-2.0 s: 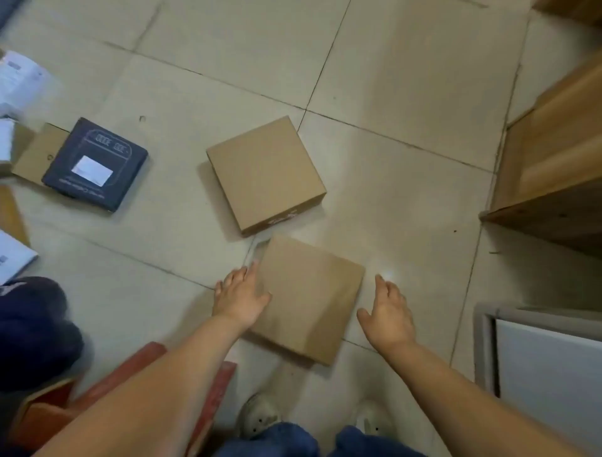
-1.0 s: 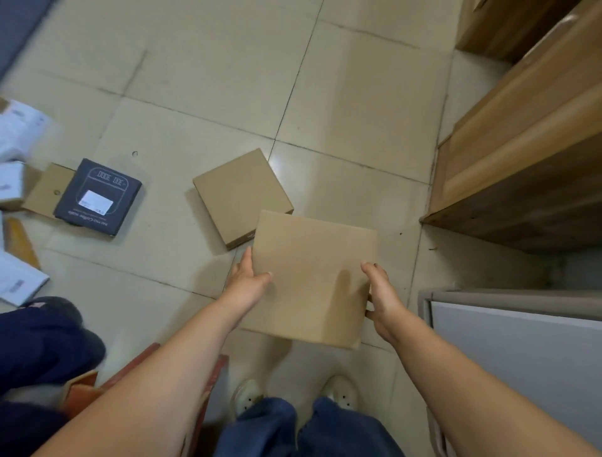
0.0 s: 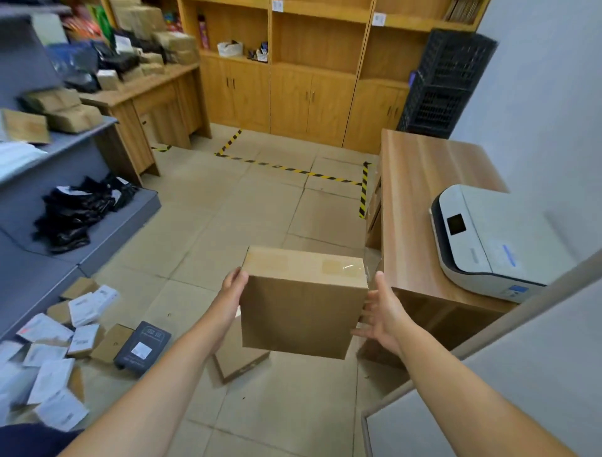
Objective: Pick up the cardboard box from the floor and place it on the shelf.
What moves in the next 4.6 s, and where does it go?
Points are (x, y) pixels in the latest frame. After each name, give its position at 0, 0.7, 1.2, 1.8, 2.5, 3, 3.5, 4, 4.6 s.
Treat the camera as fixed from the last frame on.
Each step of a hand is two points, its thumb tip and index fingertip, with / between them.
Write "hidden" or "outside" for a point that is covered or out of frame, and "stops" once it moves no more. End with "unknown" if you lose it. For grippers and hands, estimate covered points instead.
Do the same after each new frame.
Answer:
cardboard box labeled 菏泽: (301, 302) (294, 279) (280, 233) (277, 218) (262, 205) (259, 197) (281, 128) (327, 81) (313, 52)
left hand: (242, 270)/(243, 267) (220, 241)/(227, 249) (213, 242)/(210, 213) (213, 238)/(167, 174) (188, 232)/(171, 178) (167, 249)/(186, 204) (243, 168)/(226, 157) (297, 115)/(284, 92) (295, 81)/(285, 59)
right hand: (375, 274)/(354, 297) (377, 276)/(358, 268) (350, 249)/(356, 232) (360, 203)/(378, 185) (364, 133)/(375, 119) (356, 116)/(375, 136) (317, 167)/(350, 136) (344, 119)/(371, 96) (327, 80)/(345, 59)

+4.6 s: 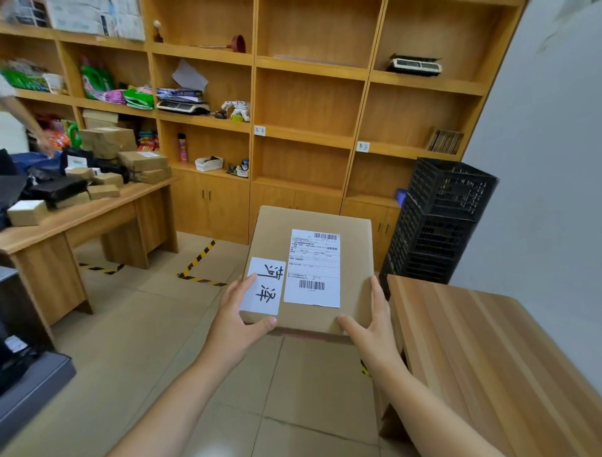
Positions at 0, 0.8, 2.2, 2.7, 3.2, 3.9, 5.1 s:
cardboard box labeled 菏泽: (310, 271) (308, 200) (263, 155) (268, 148) (261, 144) (262, 120) (270, 117)
left hand: (274, 317)/(256, 272) (290, 218)/(279, 193) (251, 166)/(242, 150) (258, 156)/(248, 145) (252, 150)/(244, 142) (251, 128)/(249, 116) (260, 119)/(262, 113)
right hand: (338, 316)/(370, 272) (322, 221)/(337, 200) (270, 168)/(278, 155) (275, 158)/(281, 148) (266, 153)/(272, 144) (262, 137)/(270, 123) (276, 121)/(277, 116)

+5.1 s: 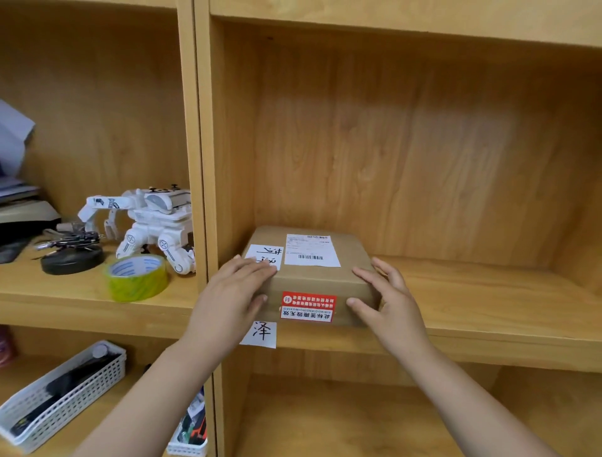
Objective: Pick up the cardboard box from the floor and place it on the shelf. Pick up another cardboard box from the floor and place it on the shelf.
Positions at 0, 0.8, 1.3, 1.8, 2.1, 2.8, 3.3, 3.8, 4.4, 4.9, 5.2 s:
cardboard box labeled 菏泽: (309, 273) (290, 257) (295, 265) hidden hidden hidden hidden hidden hidden hidden hidden
left hand: (263, 297)/(273, 265) (276, 293)/(286, 264) (437, 416)/(459, 384) outside unknown
right hand: (348, 301)/(351, 268) (343, 303)/(352, 263) outside/(513, 412) unknown

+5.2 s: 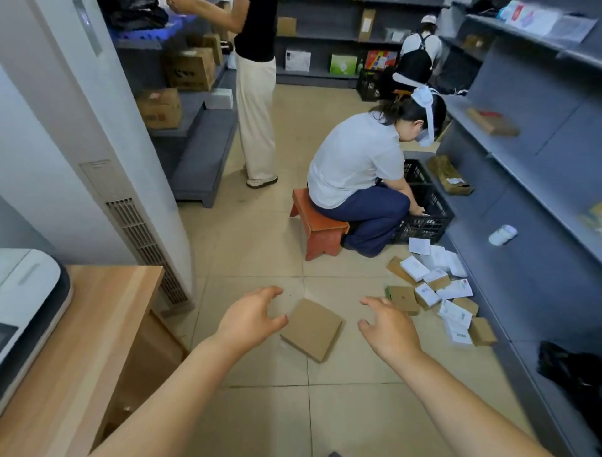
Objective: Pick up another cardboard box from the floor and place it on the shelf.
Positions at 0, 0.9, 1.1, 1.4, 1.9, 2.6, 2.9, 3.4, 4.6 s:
cardboard box labeled 枣庄: (311, 329) (311, 329) (311, 329) (311, 329) (310, 329) (308, 322) (302, 304) (283, 249) (240, 164)
left hand: (288, 313)/(281, 283) (298, 255)/(293, 244) (294, 270)/(290, 259) (289, 295)/(287, 285) (291, 319)/(288, 308) (291, 315)/(286, 301) (283, 296)/(275, 285) (260, 232)/(256, 230) (203, 159)/(194, 138)
right hand: (362, 318)/(360, 296) (351, 259)/(350, 251) (339, 275)/(339, 268) (327, 306)/(329, 297) (320, 334)/(331, 324) (320, 322)/(331, 316) (313, 304)/(330, 297) (314, 223)/(314, 234) (279, 137)/(279, 153)

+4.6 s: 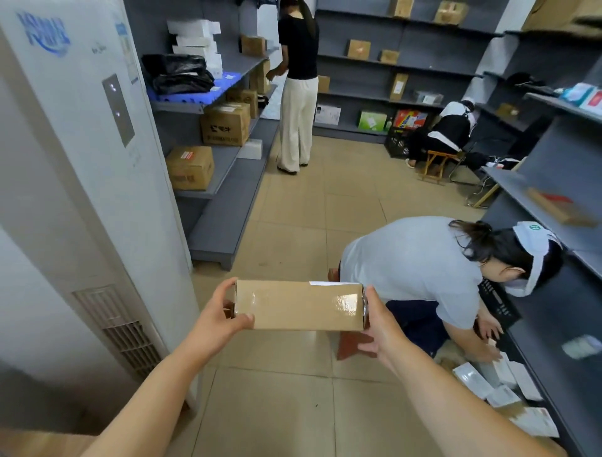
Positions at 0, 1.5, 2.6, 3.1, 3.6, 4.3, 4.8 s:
cardboard box labeled 枣庄: (299, 305) (326, 234) (406, 193) (459, 228) (581, 321) outside hidden
left hand: (253, 316)/(243, 278) (285, 241)/(275, 220) (368, 181)/(375, 182) (416, 213)/(426, 208) (510, 277)/(528, 267) outside outside
right hand: (367, 282)/(356, 293) (384, 197)/(380, 200) (475, 184)/(463, 174) (505, 236)/(508, 236) (557, 348)/outside outside unknown

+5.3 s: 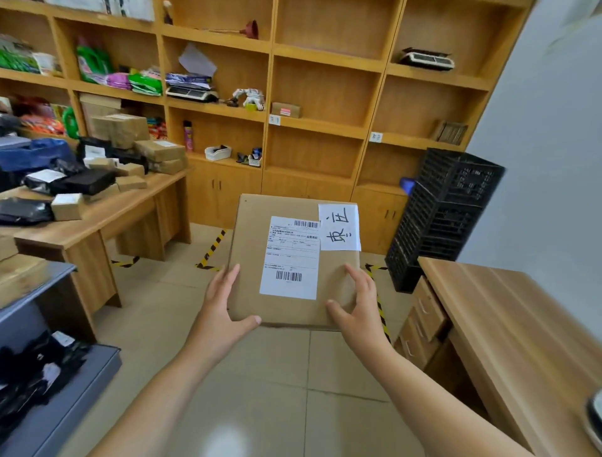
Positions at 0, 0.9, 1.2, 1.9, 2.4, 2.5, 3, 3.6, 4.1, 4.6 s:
cardboard box labeled 枣庄: (293, 261) (338, 186) (349, 181) (368, 165) (396, 160) (399, 159) (397, 153) (390, 142) (390, 134) (393, 126)
left hand: (259, 316)/(240, 262) (319, 215)/(307, 183) (332, 204)/(323, 176) (352, 182)/(349, 163) (384, 175)/(379, 159) (387, 173)/(382, 158) (386, 166)/(381, 152) (379, 152)/(377, 139) (381, 144)/(379, 133) (386, 136)/(383, 126)
right hand: (330, 301)/(342, 264) (356, 213)/(368, 191) (363, 206)/(376, 186) (373, 182)/(387, 167) (401, 175)/(413, 163) (404, 173)/(415, 162) (400, 167)/(410, 156) (390, 155)/(402, 144) (391, 148)/(402, 136) (395, 140)/(403, 128)

